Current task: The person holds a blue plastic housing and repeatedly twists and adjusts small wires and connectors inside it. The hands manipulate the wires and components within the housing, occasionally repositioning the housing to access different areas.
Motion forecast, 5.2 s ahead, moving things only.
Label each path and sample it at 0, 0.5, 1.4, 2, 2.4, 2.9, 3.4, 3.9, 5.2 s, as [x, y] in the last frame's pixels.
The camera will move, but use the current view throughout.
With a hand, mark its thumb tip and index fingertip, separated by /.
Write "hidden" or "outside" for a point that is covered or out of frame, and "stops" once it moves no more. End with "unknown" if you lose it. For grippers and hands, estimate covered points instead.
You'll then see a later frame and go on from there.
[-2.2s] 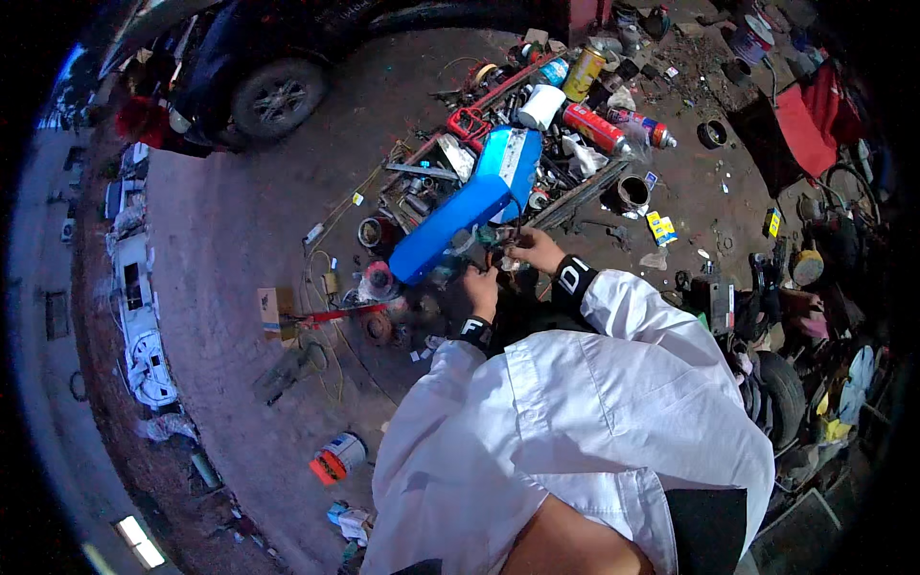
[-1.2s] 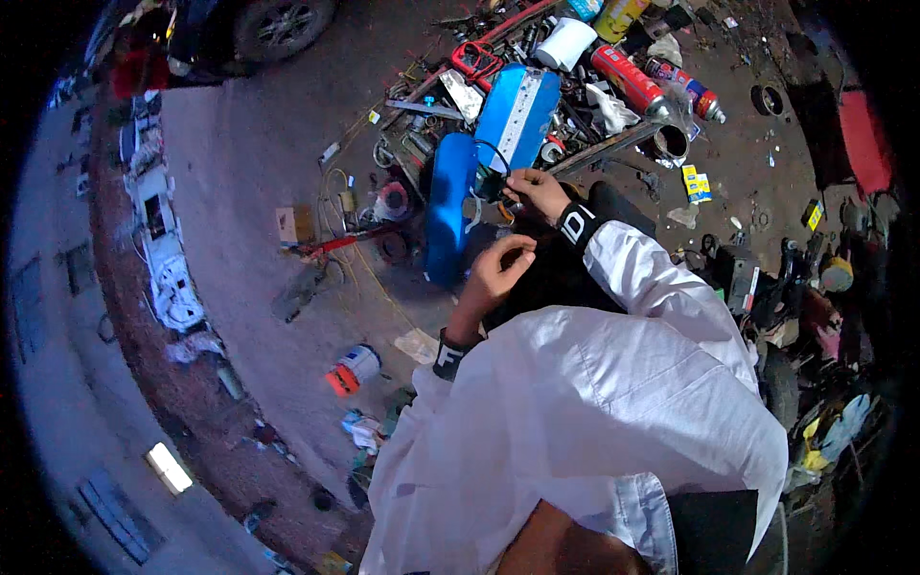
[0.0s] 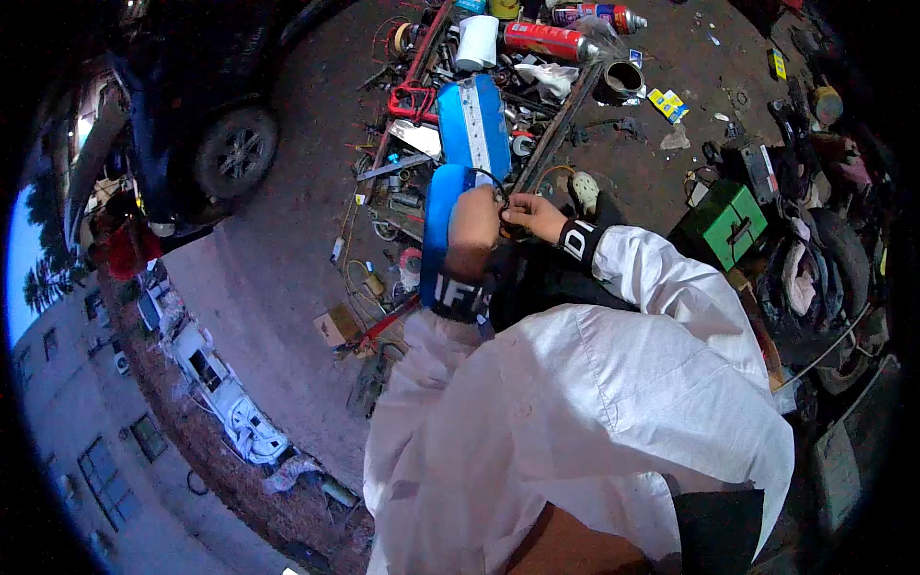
long blue plastic housing with black cable: [440, 234] [453, 238] [458, 235] [456, 235] [456, 233] stops
left hand: [494, 200]/[491, 197] [504, 220]/[498, 205] [520, 218]/[514, 214] [523, 218]/[515, 215] [517, 216]/[513, 212] [516, 215]/[512, 212] [520, 217]/[514, 205] [527, 218]/[519, 210] [520, 219]/[520, 212]
right hand: [503, 213]/[509, 215] [510, 199]/[508, 205] [522, 191]/[513, 194] [527, 192]/[513, 194] [527, 195]/[519, 196] [527, 200]/[525, 202] [532, 194]/[534, 199] [530, 192]/[528, 194] [526, 187]/[522, 195]

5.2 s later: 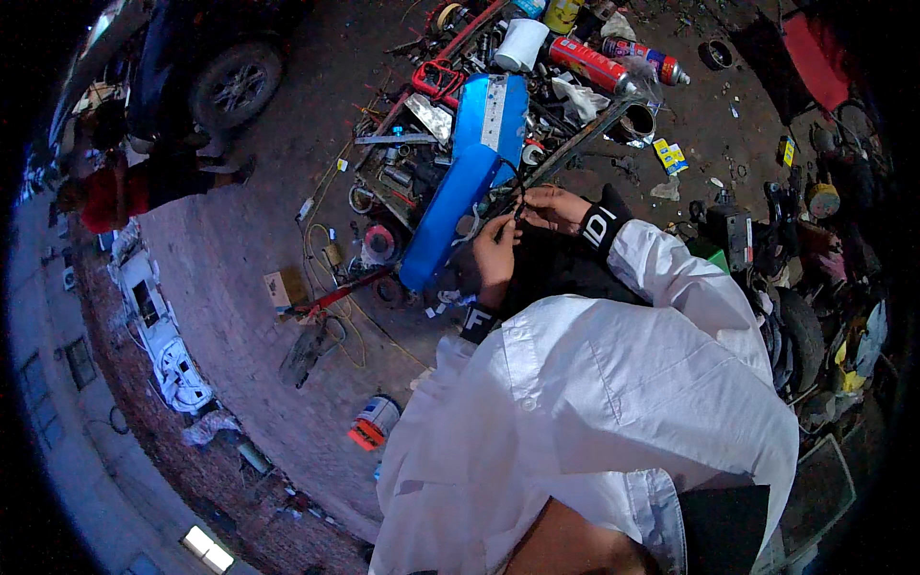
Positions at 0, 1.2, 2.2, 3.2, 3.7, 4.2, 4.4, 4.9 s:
long blue plastic housing with black cable: [447, 216] [453, 209] [454, 207] [455, 208] [465, 196] stops
right hand: [527, 195]/[519, 201] [529, 193]/[520, 196] [512, 220]/[530, 223] [514, 218]/[526, 213] [522, 214]/[534, 215] [515, 207]/[514, 205] [516, 205]/[524, 204] [520, 221]/[523, 210]

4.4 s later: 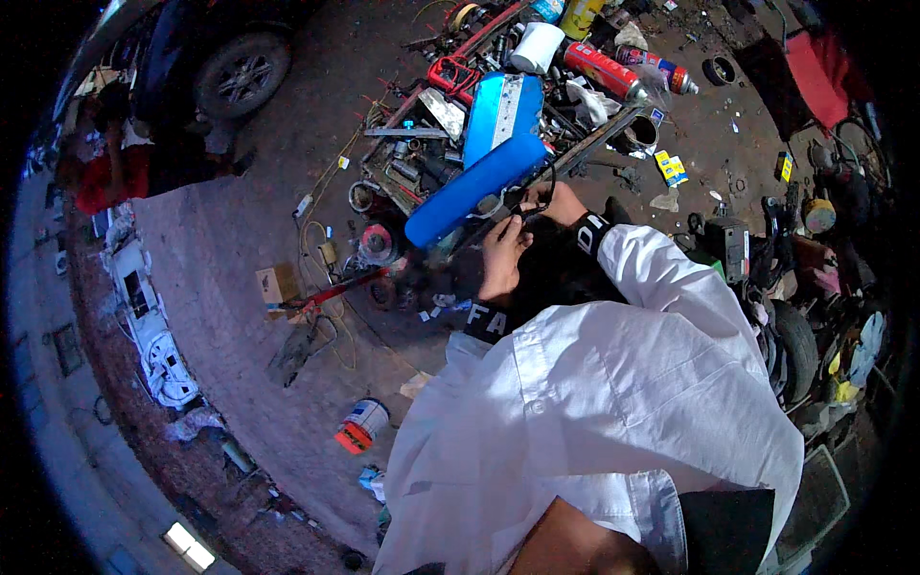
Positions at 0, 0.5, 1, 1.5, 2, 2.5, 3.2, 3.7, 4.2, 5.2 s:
long blue plastic housing with black cable: [474, 188] [475, 191] [489, 185] [486, 182] [483, 184] [494, 182] [494, 180] stops
left hand: [516, 219]/[520, 219] [520, 226]/[517, 218] [522, 228]/[521, 219] [519, 221]/[523, 216] [522, 222]/[522, 213] [531, 234]/[530, 218] [533, 234]/[531, 223] [529, 233]/[520, 221] [530, 233]/[523, 220] [527, 241]/[521, 230]
right hand: [524, 204]/[531, 204] [531, 217]/[533, 207] [550, 238]/[550, 232] [544, 223]/[538, 217] [533, 211]/[535, 200] [558, 242]/[556, 235] [581, 212]/[581, 200] [553, 214]/[555, 214] [537, 208]/[536, 198] [534, 225]/[535, 221]

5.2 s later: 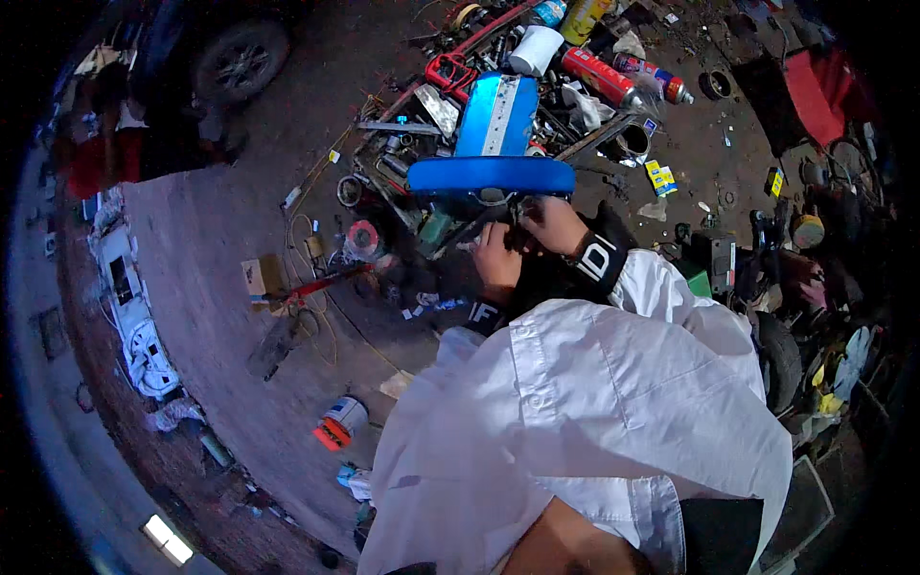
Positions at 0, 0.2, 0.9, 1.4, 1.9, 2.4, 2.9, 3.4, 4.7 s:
right hand: [522, 225]/[523, 222] [513, 210]/[523, 206] [551, 229]/[541, 220] [546, 226]/[545, 221] [509, 222]/[518, 216] [548, 237]/[542, 233] [564, 247]/[557, 239] [516, 204]/[515, 197] [526, 218]/[529, 213]

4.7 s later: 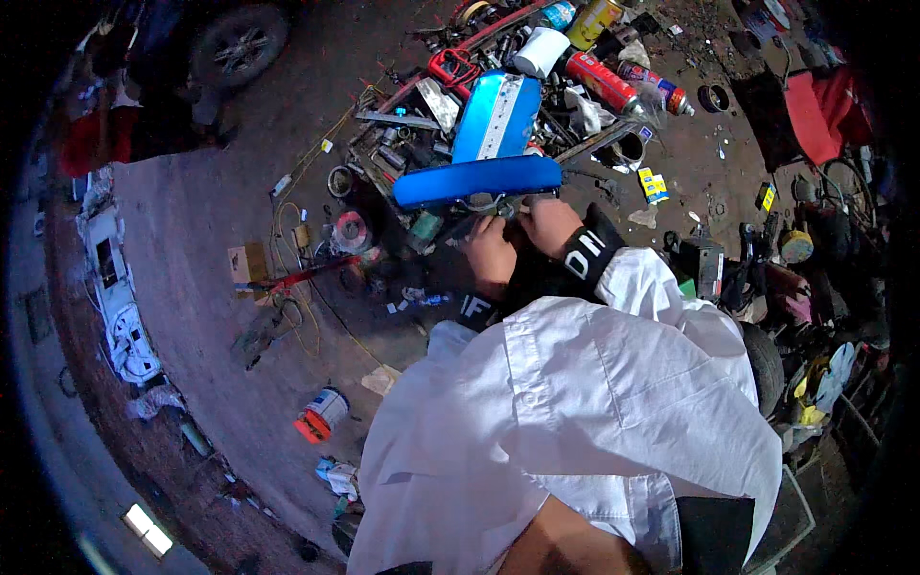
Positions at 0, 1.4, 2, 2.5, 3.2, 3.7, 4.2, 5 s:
long blue plastic housing with black cable: [477, 180] [476, 177] [499, 174] [487, 175] [490, 172] [490, 169] [491, 170] [476, 173]
left hand: [503, 234]/[504, 227] [518, 227]/[509, 229] [523, 237]/[513, 231] [516, 237]/[509, 227] [524, 247]/[513, 223] [521, 236]/[514, 218] [518, 239]/[512, 224] [513, 222]/[506, 212]
right hand: [522, 217]/[525, 212] [535, 213]/[530, 206] [561, 180]/[567, 182] [538, 215]/[541, 213] [539, 219]/[542, 219] [528, 207]/[528, 200] [525, 215]/[522, 207] [530, 218]/[532, 218]

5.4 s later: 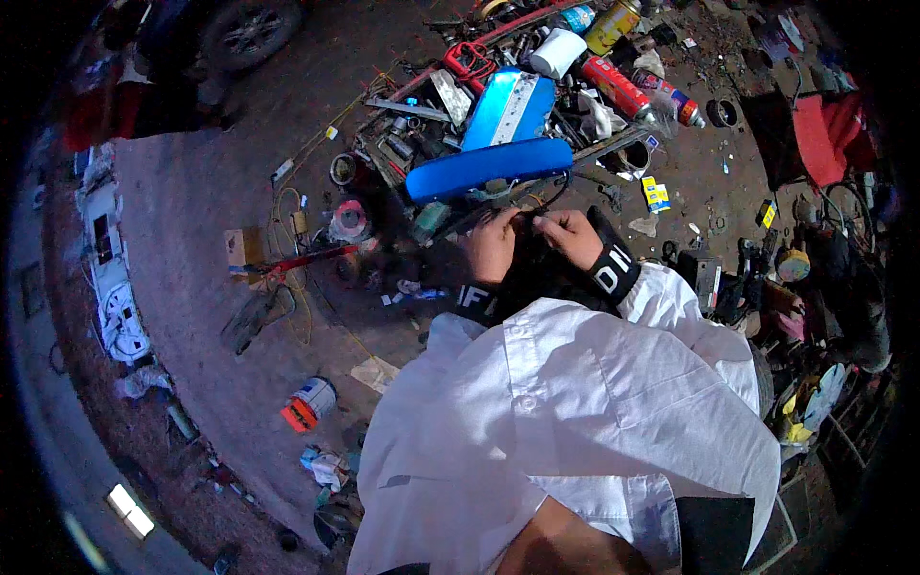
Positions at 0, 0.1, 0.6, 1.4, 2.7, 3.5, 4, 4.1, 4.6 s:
long blue plastic housing with black cable: [489, 168] [493, 168] [494, 168] [489, 193] [494, 169] [486, 176] [481, 173] [491, 170] [478, 173]
left hand: [514, 223]/[513, 213] [516, 224]/[514, 215] [525, 227]/[520, 219] [511, 217]/[516, 218] [517, 214]/[518, 217] [508, 205]/[514, 225] [523, 220]/[518, 214] [526, 222]/[520, 215] [505, 198]/[514, 205]
right hand: [537, 220]/[546, 239] [548, 216]/[557, 237] [569, 196]/[573, 217] [575, 255]/[580, 259] [537, 211]/[537, 220] [567, 236]/[562, 218] [542, 197]/[551, 194] [533, 204]/[545, 202] [577, 244]/[576, 240]

